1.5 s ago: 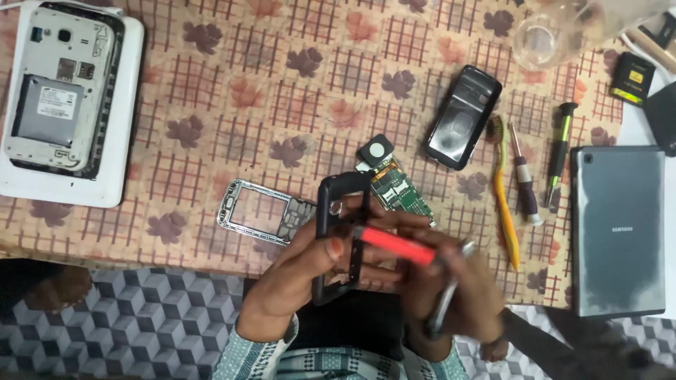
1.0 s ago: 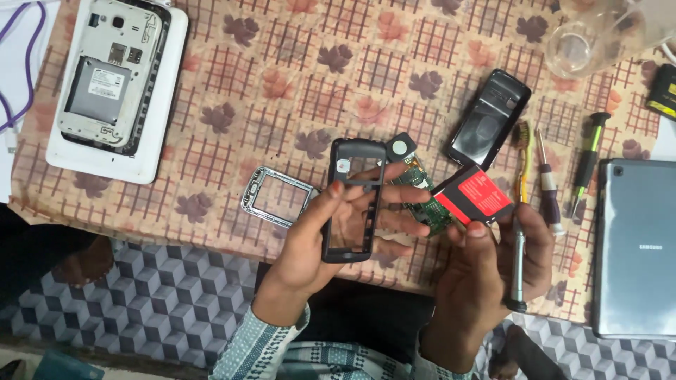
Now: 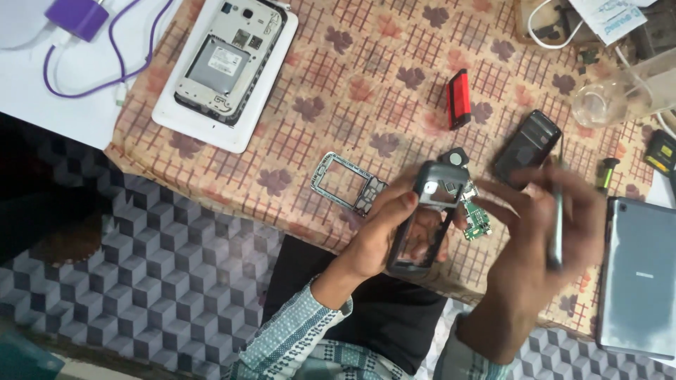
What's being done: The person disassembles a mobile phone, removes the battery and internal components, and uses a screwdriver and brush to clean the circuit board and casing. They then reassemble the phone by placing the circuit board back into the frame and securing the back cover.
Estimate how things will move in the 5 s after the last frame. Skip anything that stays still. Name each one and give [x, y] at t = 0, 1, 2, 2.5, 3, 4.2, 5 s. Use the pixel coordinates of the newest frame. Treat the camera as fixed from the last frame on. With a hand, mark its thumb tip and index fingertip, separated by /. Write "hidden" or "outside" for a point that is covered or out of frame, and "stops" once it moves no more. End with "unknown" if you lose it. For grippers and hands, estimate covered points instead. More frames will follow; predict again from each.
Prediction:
black phone housing frame: [427, 218] [449, 204] [454, 206] [449, 206] [449, 211] [457, 220] [474, 230]
silver screwdriver: [557, 216] [509, 273] [496, 258] [489, 260] [494, 263] [508, 268] [531, 272]
silver phone front cover with keypad: [352, 187] [352, 187] [368, 187] [373, 183] [386, 188] stops
left hand: [406, 188]/[447, 179] [456, 207]/[458, 178] [467, 214]/[470, 185] [457, 210]/[460, 184] [459, 214]/[459, 186] [459, 220]/[472, 192] [489, 250]/[483, 220]
right hand: [537, 201]/[541, 180] [513, 257]/[498, 245] [500, 241]/[484, 234] [491, 240]/[479, 226] [500, 246]/[484, 238] [507, 255]/[490, 239] [540, 265]/[524, 240]

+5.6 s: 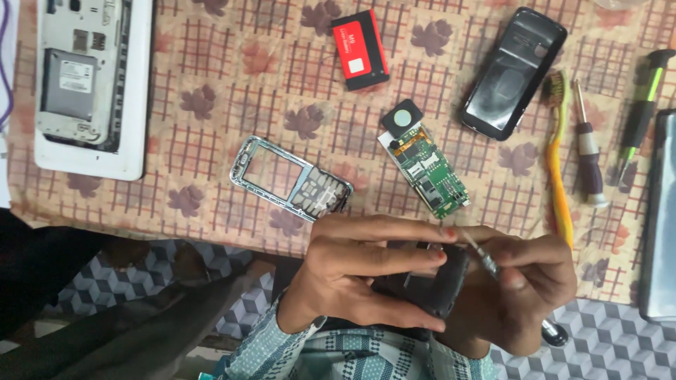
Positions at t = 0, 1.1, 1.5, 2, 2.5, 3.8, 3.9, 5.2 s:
black phone housing frame: [417, 277] [413, 223] [402, 221] [405, 222] [406, 222] [411, 228] [409, 229] [406, 235]
silver screwdriver: [507, 285] [532, 269] [561, 285] [540, 291] [530, 301] [560, 281] [546, 294] [540, 226]
left hand: [436, 331]/[442, 254] [433, 245]/[445, 229] [437, 228]/[440, 205] [437, 234]/[441, 217] [435, 240]/[444, 229] [445, 245]/[429, 255] [448, 242]/[429, 252] [452, 263]/[419, 254]
right hand: [524, 275]/[509, 255] [558, 257]/[532, 255] [553, 273]/[558, 233] [525, 273]/[529, 230] [528, 278]/[525, 240] [493, 232]/[541, 232] [492, 229]/[532, 232] [522, 222]/[593, 200]

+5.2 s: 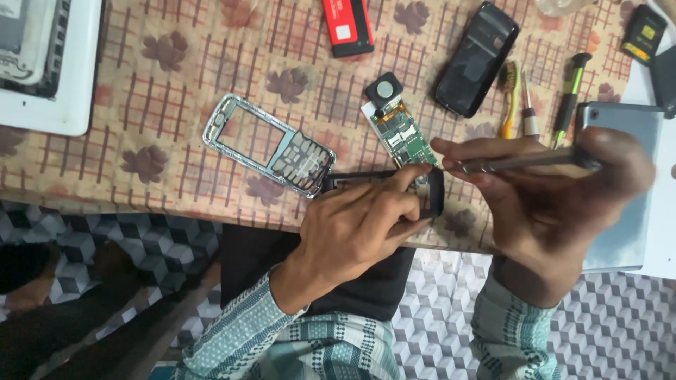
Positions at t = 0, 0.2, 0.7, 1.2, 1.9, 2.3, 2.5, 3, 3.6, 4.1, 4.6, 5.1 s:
black phone housing frame: [382, 190] [388, 195] [407, 176] [398, 163] [403, 166] [399, 166] [399, 166] [399, 167] [397, 166] [409, 183] stops
silver screwdriver: [518, 163] [622, 184] [529, 201] [506, 193] [504, 190] [501, 189] [502, 189] [504, 189] [526, 202] [506, 207] [500, 233] [494, 227]
left hand: [422, 215]/[400, 205] [431, 230]/[403, 215] [383, 141]/[430, 123] [378, 127]/[418, 117] [381, 132]/[424, 124] [379, 131]/[420, 123] [378, 132]/[419, 122] [375, 136]/[419, 125] [379, 134]/[419, 126] [407, 151]/[424, 135] [407, 152]/[421, 142] [407, 148]/[418, 140]
right hand: [493, 166]/[573, 130] [563, 182]/outside [513, 194]/[553, 211] [498, 181]/[517, 206] [497, 173]/[514, 200] [496, 174]/[518, 197] [496, 174]/[516, 199] [499, 179]/[528, 195] [497, 194]/[500, 179] [494, 204]/[480, 173] [492, 197]/[485, 180] [474, 185]/[472, 173]

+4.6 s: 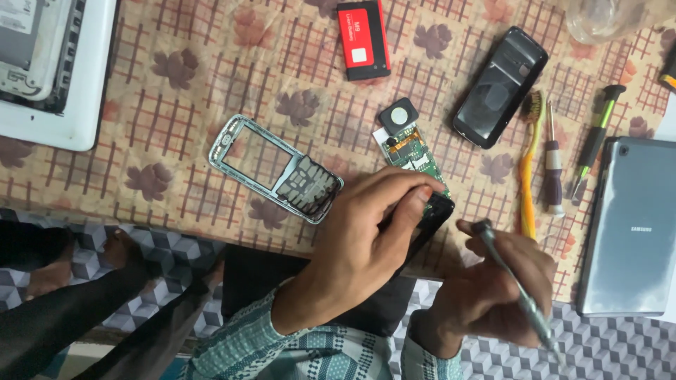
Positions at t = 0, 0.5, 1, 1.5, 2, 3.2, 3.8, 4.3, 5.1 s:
black phone housing frame: [423, 227] [420, 227] [417, 236] [394, 228] [397, 252] [382, 231] [388, 238] [400, 248] [406, 239]
silver screwdriver: [518, 290] [513, 282] [529, 272] [459, 263] [485, 267] [568, 149] stops
green and black screwdriver: [594, 141] [594, 141] [594, 141] [594, 141] [594, 141] [594, 141] [626, 124] [657, 113] [525, 286]
purple and white screwdriver: [555, 161] [555, 161] [555, 161] [555, 161] [555, 161] [555, 161] [614, 133] [602, 150] [602, 150]
left hand: [422, 192]/[436, 182] [422, 189]/[434, 181] [412, 194]/[432, 188] [430, 213]/[417, 191] [432, 229]/[429, 219] [365, 161]/[424, 180] [382, 167]/[442, 190] [404, 191]/[467, 203] [410, 181]/[477, 192]
right hand: [510, 247]/[503, 225] [491, 231]/[489, 216] [524, 226]/[524, 214] [400, 254]/[433, 215] [482, 278]/[449, 222] [621, 177]/[650, 145] [606, 148]/[626, 138] [634, 138]/[653, 144] [510, 272]/[525, 258]

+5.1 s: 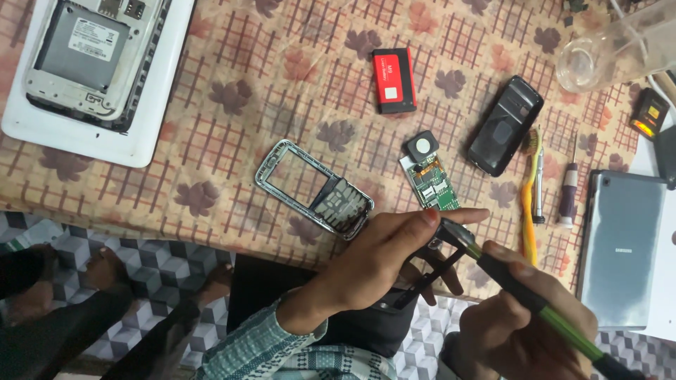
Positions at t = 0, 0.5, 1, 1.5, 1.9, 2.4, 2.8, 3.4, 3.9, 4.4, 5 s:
black phone housing frame: [425, 262] [435, 254] [437, 240] [442, 238] [447, 240] [447, 242] [440, 240] [436, 242] [435, 239] [433, 237] [430, 245]
green and black screwdriver: [528, 299] [512, 308] [522, 297] [535, 300] [528, 306] [551, 294] [547, 283] [536, 290] [504, 294] [501, 281] [513, 275]
left hand: [431, 210]/[481, 220] [430, 218]/[431, 169] [422, 261]/[428, 172] [448, 243]/[443, 234] [451, 252]/[445, 227] [448, 268]/[449, 229] [440, 259]/[434, 228] [442, 253]/[435, 219] [439, 251]/[449, 228] [437, 248]/[435, 214] [436, 245]/[432, 218]
right hand: [519, 286]/[526, 274] [487, 273]/[504, 268] [485, 266]/[506, 251] [484, 256]/[505, 237] [485, 266]/[514, 260] [508, 261]/[535, 256] [492, 248]/[510, 238] [478, 246]/[561, 245] [457, 253]/[509, 251] [457, 254]/[497, 245] [467, 243]/[566, 239]

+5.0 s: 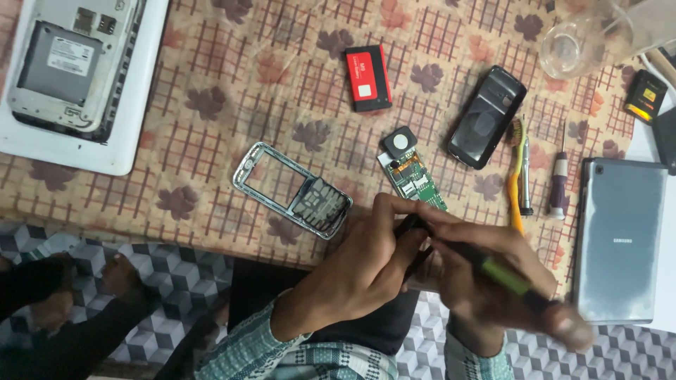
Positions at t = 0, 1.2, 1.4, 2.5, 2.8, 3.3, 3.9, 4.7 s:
black phone housing frame: [412, 241] [386, 249] [388, 248] [394, 243] [406, 204] [460, 46] [425, 51] [390, 78]
green and black screwdriver: [494, 269] [529, 255] [529, 251] [528, 268] [461, 242] [529, 102] [496, 55] hidden
left hand: [417, 241]/[414, 213] [398, 198]/[453, 213] [400, 204]/[453, 210] [411, 227]/[383, 165] [388, 219]/[349, 163] [364, 240]/[318, 176] [374, 248]/[340, 186] [378, 253]/[350, 196]
right hand: [447, 237]/[546, 230] [514, 236]/[588, 269] [517, 241]/[563, 240] [511, 274]/[552, 223] [429, 220]/[453, 193] [508, 42]/[494, 46] [468, 41]/[460, 41] [437, 145]/[434, 120]

